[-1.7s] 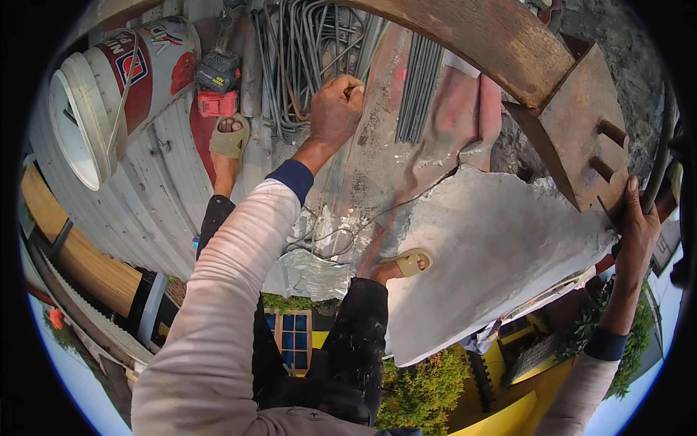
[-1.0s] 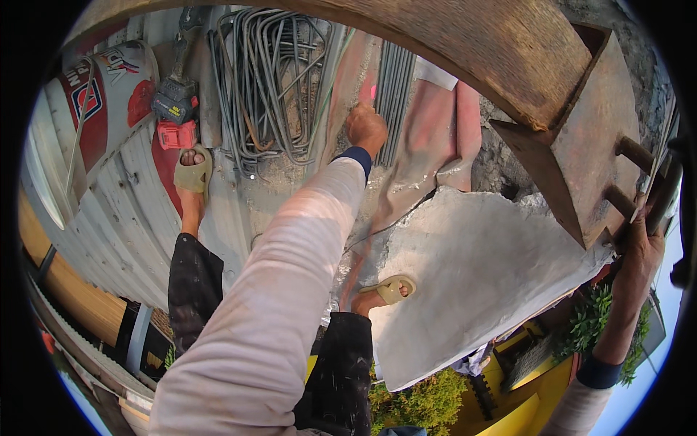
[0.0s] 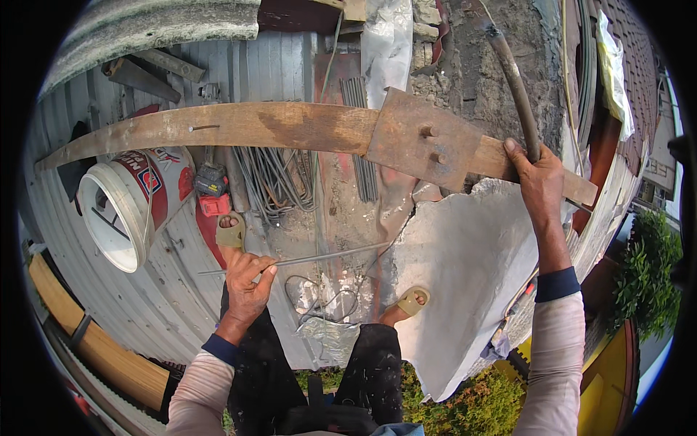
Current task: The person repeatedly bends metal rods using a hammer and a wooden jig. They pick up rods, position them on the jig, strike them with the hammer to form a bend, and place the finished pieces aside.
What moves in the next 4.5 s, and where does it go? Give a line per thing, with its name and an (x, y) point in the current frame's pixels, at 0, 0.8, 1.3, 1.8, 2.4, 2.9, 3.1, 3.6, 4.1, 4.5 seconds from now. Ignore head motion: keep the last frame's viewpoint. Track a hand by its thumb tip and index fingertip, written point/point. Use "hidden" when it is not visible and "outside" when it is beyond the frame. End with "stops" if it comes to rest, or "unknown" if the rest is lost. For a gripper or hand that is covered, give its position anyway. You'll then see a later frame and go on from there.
thin steel rod: (296, 259) (340, 101) (343, 97) (339, 95) (338, 95) stops
rusty metal bending lever: (517, 93) (496, 80) (497, 85) (500, 86) (505, 86) (510, 148) (498, 140) (487, 121) (484, 125) (491, 128)
left hand: (276, 262)/(275, 257) (314, 96)/(324, 89) (316, 92)/(319, 79) (312, 70)/(264, 72) (290, 61)/(263, 68) (294, 61)/(267, 68) (295, 62)/(265, 68) (291, 63)/(264, 69) stops
right hand: (509, 140)/(519, 157) (496, 138)/(509, 156) (496, 138)/(510, 158) (496, 138)/(511, 156) (515, 138)/(519, 164) (563, 134)/(565, 145) (549, 107)/(556, 114) (526, 75)/(532, 76) (527, 81)/(533, 83) (531, 84)/(544, 88)

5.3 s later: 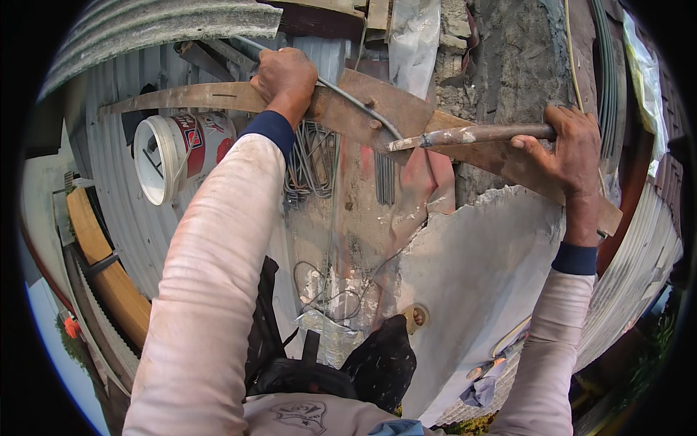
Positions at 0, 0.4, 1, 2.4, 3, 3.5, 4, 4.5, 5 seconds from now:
thin steel rod: (323, 83) (323, 81) (328, 75) (328, 69) (330, 40) (318, 89) (316, 97) (325, 94) (336, 85)
rusty metal bending lever: (479, 134) (471, 151) (429, 199) (457, 169) (678, 181) (507, 35) (483, 85) (458, 81) (459, 87)
left hand: (289, 48)/(279, 58) (291, 52)/(286, 59) (294, 50)/(283, 59) (296, 43)/(293, 47) (367, 38)/(399, 29) (357, 98)/(374, 94) (240, 93)/(240, 84) (239, 83)/(245, 75) (270, 63)/(263, 59)
right hand: (509, 144)/(556, 138) (504, 163)/(553, 168) (444, 240)/(472, 278) (461, 240)/(464, 276) (548, 193)/(569, 153) (455, 114)/(458, 114) (442, 135)/(447, 134) (441, 148)/(451, 143) (431, 154)/(443, 151)

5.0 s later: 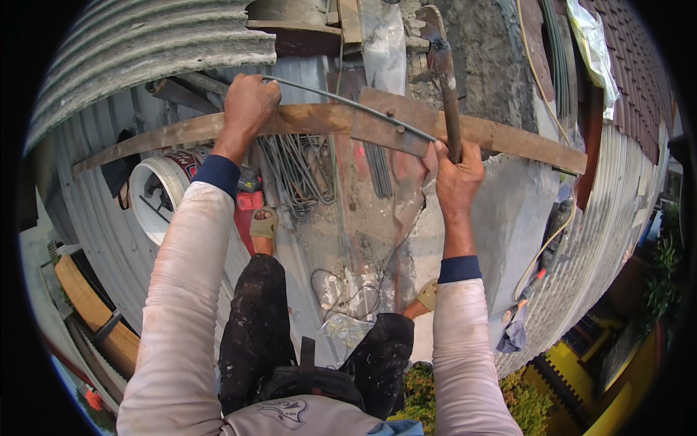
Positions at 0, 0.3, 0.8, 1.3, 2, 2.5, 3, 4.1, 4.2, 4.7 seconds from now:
rusty metal bending lever: (448, 89) (449, 88) (453, 90) (478, 138) (457, 103) (452, 103) (457, 104) (462, 139) (461, 144) (457, 159)
left hand: (275, 87)/(263, 84) (328, 79)/(265, 80) (323, 88)/(274, 83) (321, 89)/(290, 82) (317, 92)/(288, 85) (315, 94)/(303, 87) (314, 91)/(297, 85) (307, 85)/(282, 80) (309, 82)/(264, 74) (314, 82)/(292, 86)
right hand: (436, 144)/(444, 140) (436, 145)/(443, 142) (437, 145)/(442, 142) (520, 125)/(530, 144) (467, 65)/(490, 63) (466, 61)/(486, 60) (473, 66)/(491, 67) (494, 148)/(528, 151) (490, 157)/(524, 164) (485, 182)/(513, 200)

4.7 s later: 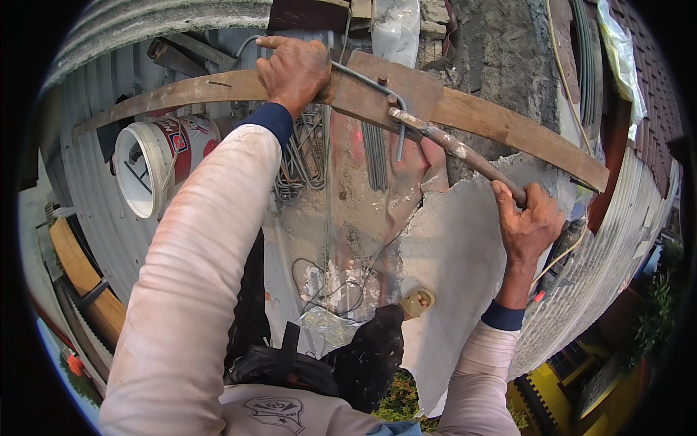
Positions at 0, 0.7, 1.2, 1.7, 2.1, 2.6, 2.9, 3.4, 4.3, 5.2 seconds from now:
rusty metal bending lever: (463, 152) (463, 156) (452, 163) (442, 174) (450, 165) (434, 173) (438, 176) (467, 46) (484, 49) (484, 57)
left hand: (307, 50)/(284, 54) (309, 47)/(273, 50) (305, 48)/(256, 36) (314, 48)/(263, 42) (314, 50)/(267, 46) (311, 52)/(264, 42) (315, 53)/(261, 46) (312, 48)/(278, 47) (304, 188)/(300, 176) (258, 228)/(262, 227)
right hand: (492, 183)/(523, 209) (494, 188)/(527, 213) (484, 203)/(512, 232) (467, 219)/(487, 252) (474, 210)/(495, 238) (453, 221)/(477, 253) (458, 221)/(483, 251) (461, 102)/(487, 125) (477, 105)/(492, 126) (479, 107)/(496, 130)

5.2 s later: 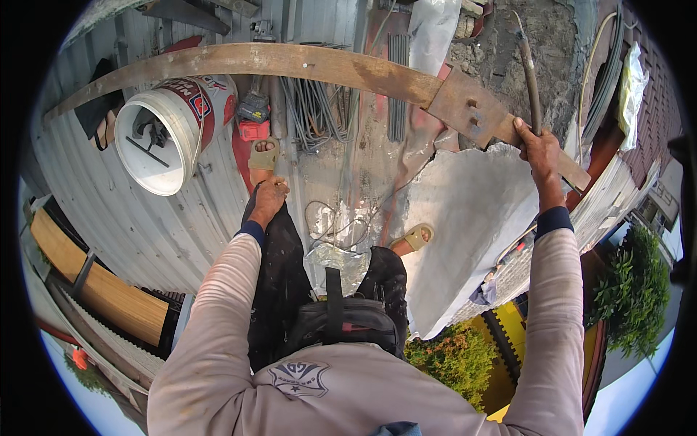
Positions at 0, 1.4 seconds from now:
rusty metal bending lever: (530, 78) (483, 65)
left hand: (285, 181)/(286, 179) (274, 211)/(279, 207)
right hand: (516, 118)/(522, 135) (483, 109)/(492, 120)

